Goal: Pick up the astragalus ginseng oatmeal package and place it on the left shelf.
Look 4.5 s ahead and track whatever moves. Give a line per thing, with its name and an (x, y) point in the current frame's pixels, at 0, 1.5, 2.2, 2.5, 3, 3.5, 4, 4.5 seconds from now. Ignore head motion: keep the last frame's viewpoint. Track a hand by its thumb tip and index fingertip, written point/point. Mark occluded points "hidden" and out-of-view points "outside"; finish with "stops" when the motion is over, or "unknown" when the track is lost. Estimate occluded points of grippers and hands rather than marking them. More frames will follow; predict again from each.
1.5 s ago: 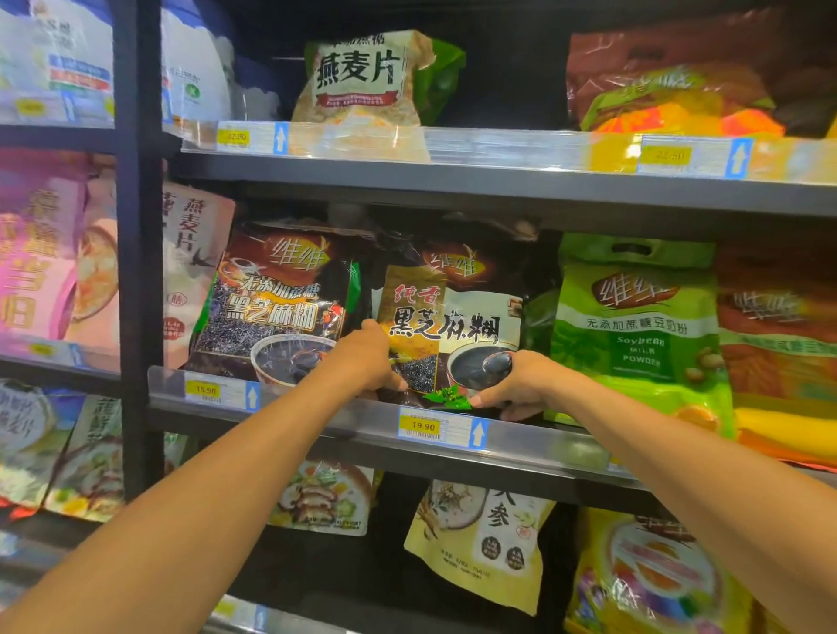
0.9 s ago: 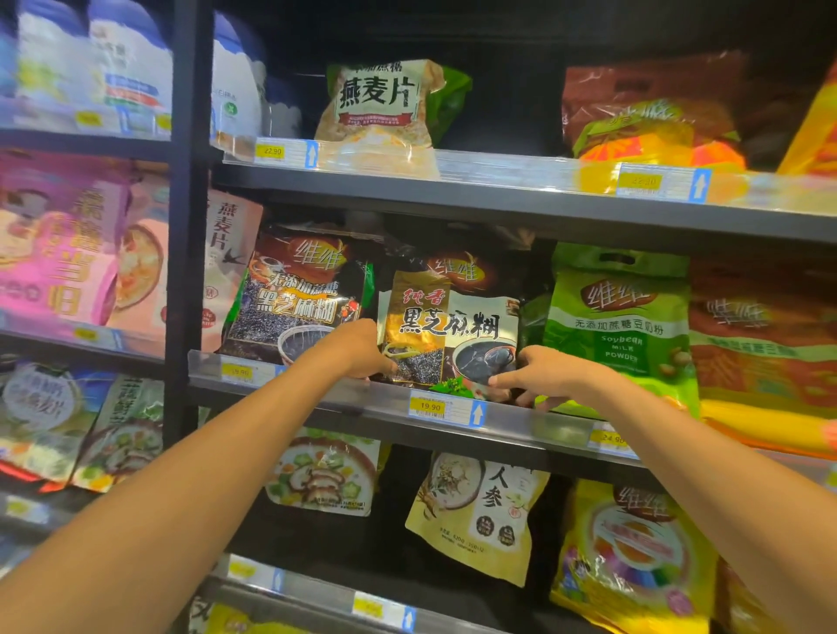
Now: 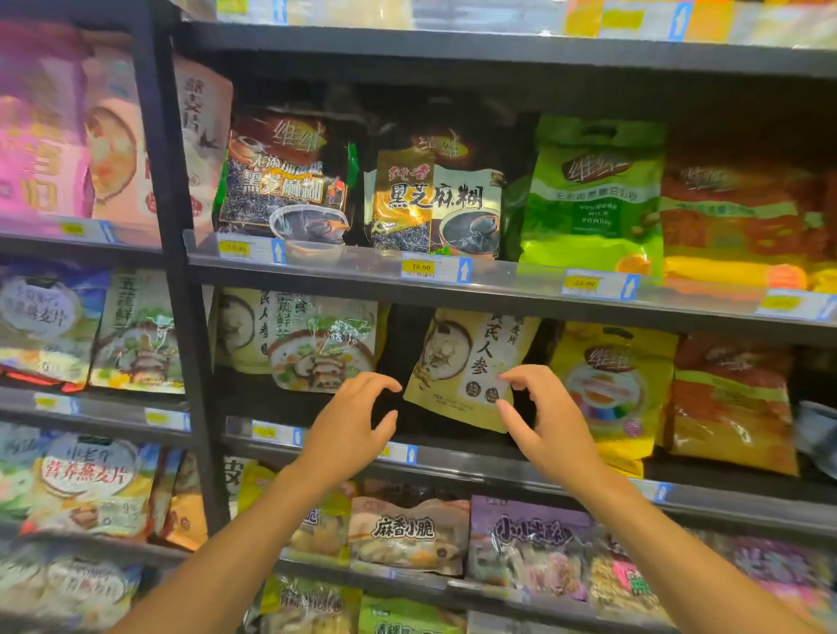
yellow astragalus ginseng oatmeal bag: (471, 366) (486, 379) (477, 404) (470, 473) (473, 615) outside outside hidden
left hand: (396, 410)/(400, 387) (454, 407)/(442, 387) (449, 402)/(442, 408) (435, 479)/(435, 473) (441, 616)/(407, 576) outside outside unknown
right hand: (500, 404)/(503, 381) (524, 416)/(518, 409) (523, 413)/(519, 426) (504, 511)/(515, 497) outside/(536, 624) outside outside outside

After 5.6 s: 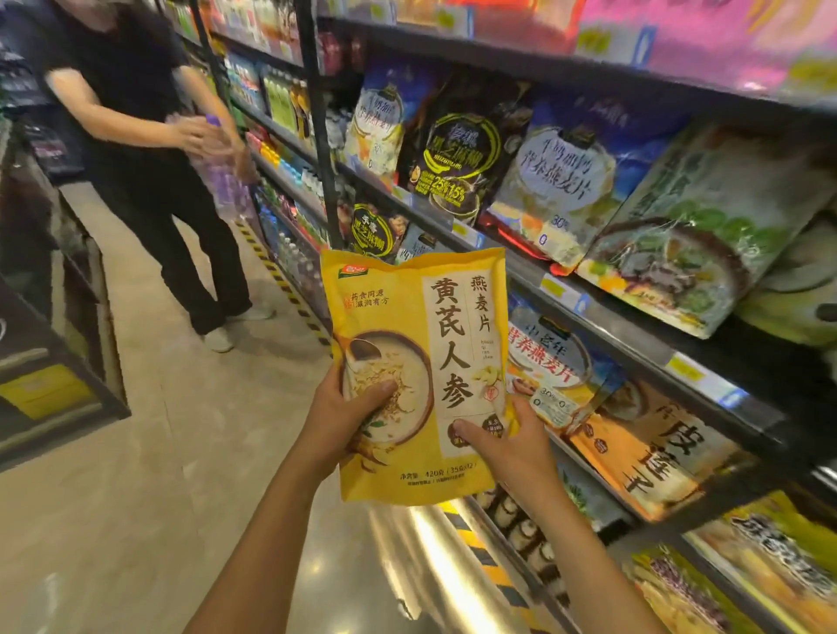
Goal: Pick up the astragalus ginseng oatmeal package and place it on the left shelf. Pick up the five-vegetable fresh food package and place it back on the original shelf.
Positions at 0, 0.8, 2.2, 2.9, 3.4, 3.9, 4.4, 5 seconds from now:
yellow astragalus ginseng oatmeal bag: (418, 376) (588, 315) (806, 304) (821, 301) outside outside (832, 292) (832, 292)
left hand: (398, 383)/(383, 355) (563, 304)/(569, 264) (778, 292)/(741, 302) (659, 300)/(650, 299) (655, 298)/(652, 296) (643, 301)/(651, 289) (594, 334)/(620, 284) (668, 560)/(718, 486)
right hand: (460, 424)/(485, 395) (594, 367)/(630, 367) (737, 328)/outside (726, 324)/(811, 348) (735, 308)/outside (747, 322)/(800, 350) (632, 338)/(705, 313) (734, 624)/outside

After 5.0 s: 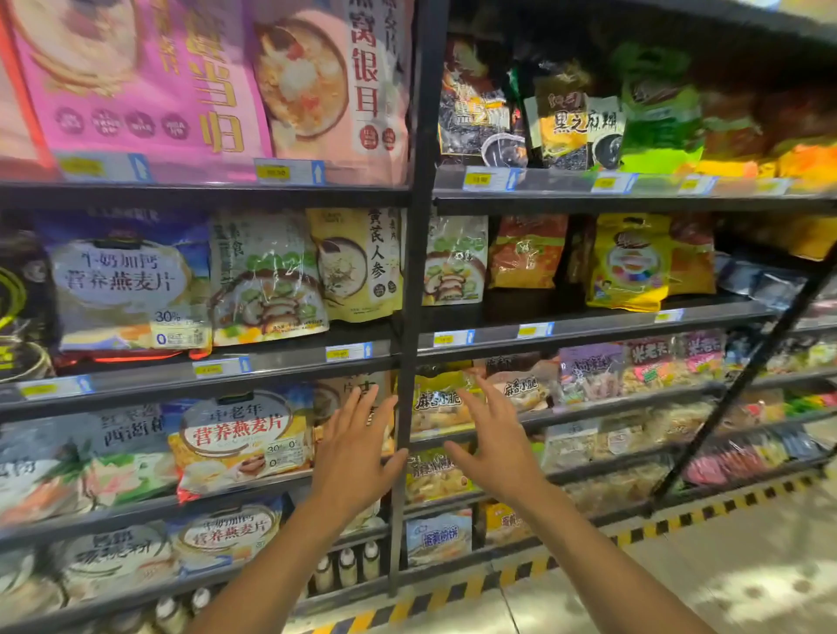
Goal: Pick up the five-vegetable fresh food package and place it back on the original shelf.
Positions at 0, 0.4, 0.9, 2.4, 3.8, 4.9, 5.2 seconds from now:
green and white five-vegetable oatmeal bag: (454, 260) (454, 260) (454, 260) (449, 272) (540, 279) (542, 361) (503, 407)
left hand: (415, 448)/(399, 393) (537, 485)/(514, 423) (531, 401)/(507, 357) (484, 322)/(463, 302) (529, 296)/(517, 286) (524, 368)/(510, 365) (477, 429)/(455, 424)
right hand: (450, 441)/(466, 388) (571, 464)/(586, 406) (573, 394)/(581, 355) (486, 285)/(488, 284) (582, 287)/(574, 285) (593, 389)/(581, 380) (561, 440)/(556, 420)

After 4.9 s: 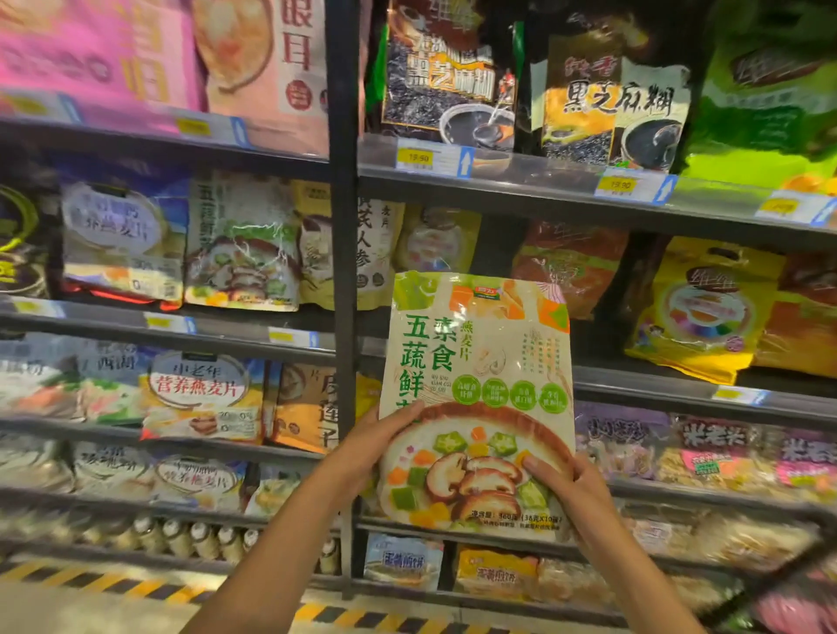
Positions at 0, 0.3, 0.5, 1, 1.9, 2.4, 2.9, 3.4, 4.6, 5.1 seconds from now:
green and white five-vegetable oatmeal bag: (477, 405) (381, 456) (297, 477) (75, 449) (164, 320) (221, 255) (234, 258) (244, 264) (234, 255) (234, 255)
left hand: (423, 407)/(428, 398) (317, 465)/(321, 449) (224, 494)/(240, 475) outside/(16, 479) (117, 337)/(118, 329) (188, 249)/(191, 250) (200, 278)/(199, 267) (209, 293)/(193, 281) (160, 311)/(135, 267) (88, 365)/(59, 305)
right hand: (519, 463)/(530, 446) (434, 516)/(461, 486) (351, 527)/(408, 473) (149, 483)/(231, 424) (219, 351)/(256, 339) (259, 272)/(284, 264) (266, 293)/(293, 283) (262, 307)/(295, 294) (257, 313)/(302, 284) (192, 347)/(241, 303)

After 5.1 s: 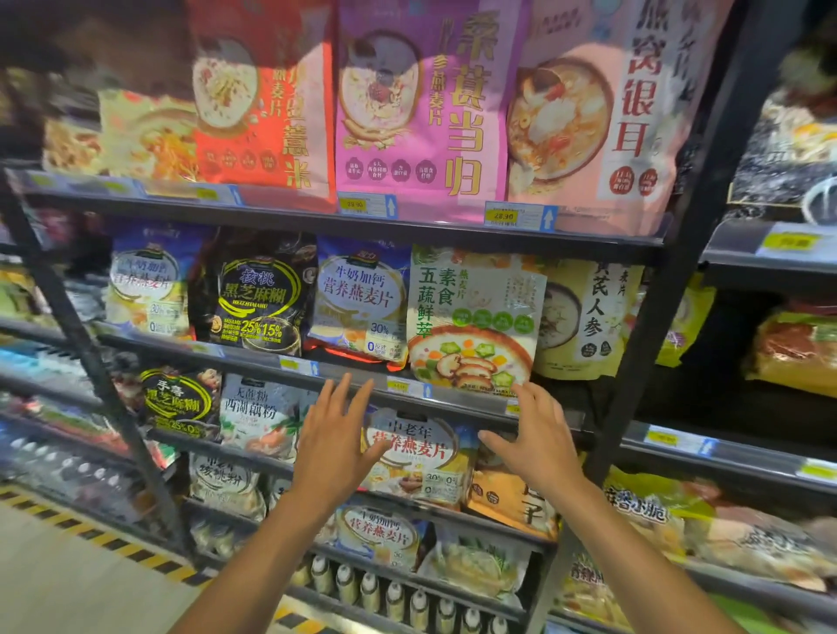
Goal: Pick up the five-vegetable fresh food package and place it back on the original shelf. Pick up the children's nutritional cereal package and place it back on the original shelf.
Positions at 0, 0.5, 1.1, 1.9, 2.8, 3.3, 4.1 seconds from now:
left hand: (389, 441)/(365, 381) (452, 582)/(431, 491) outside outside outside outside outside
right hand: (480, 430)/(515, 383) (548, 596)/(591, 522) outside outside outside outside outside

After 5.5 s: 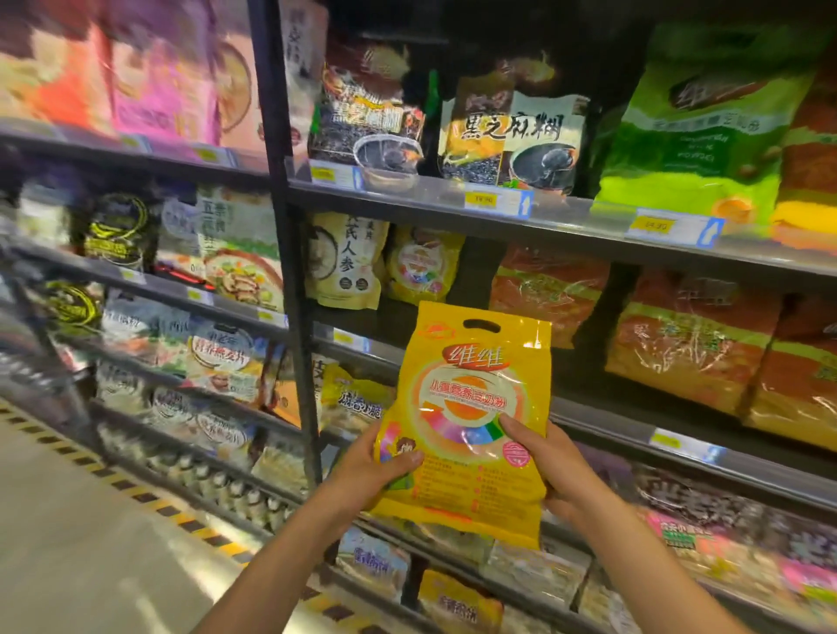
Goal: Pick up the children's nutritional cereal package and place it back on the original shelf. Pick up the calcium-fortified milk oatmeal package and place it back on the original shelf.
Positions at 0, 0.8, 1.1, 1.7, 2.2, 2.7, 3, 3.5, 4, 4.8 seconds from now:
yellow children's cereal bag with rainbow circle: (467, 418) (417, 312) (421, 293) (421, 278) (421, 277) (416, 274) (403, 269) (403, 269) hidden hidden
left hand: (422, 453)/(413, 419) (387, 323)/(384, 321) (396, 294)/(382, 293) (398, 285)/(385, 280) (392, 291)/(392, 288) (385, 302)/(377, 286) (350, 314)/(347, 293) (196, 330)/(191, 301) (63, 309)/(38, 276) outside
right hand: (502, 422)/(498, 409) (432, 325)/(436, 319) (433, 301)/(437, 293) (426, 293)/(440, 273) (430, 291)/(450, 280) (430, 301)/(452, 291) (393, 308)/(417, 303) (241, 324)/(245, 288) (129, 287)/(137, 254) (29, 252)/(45, 226)

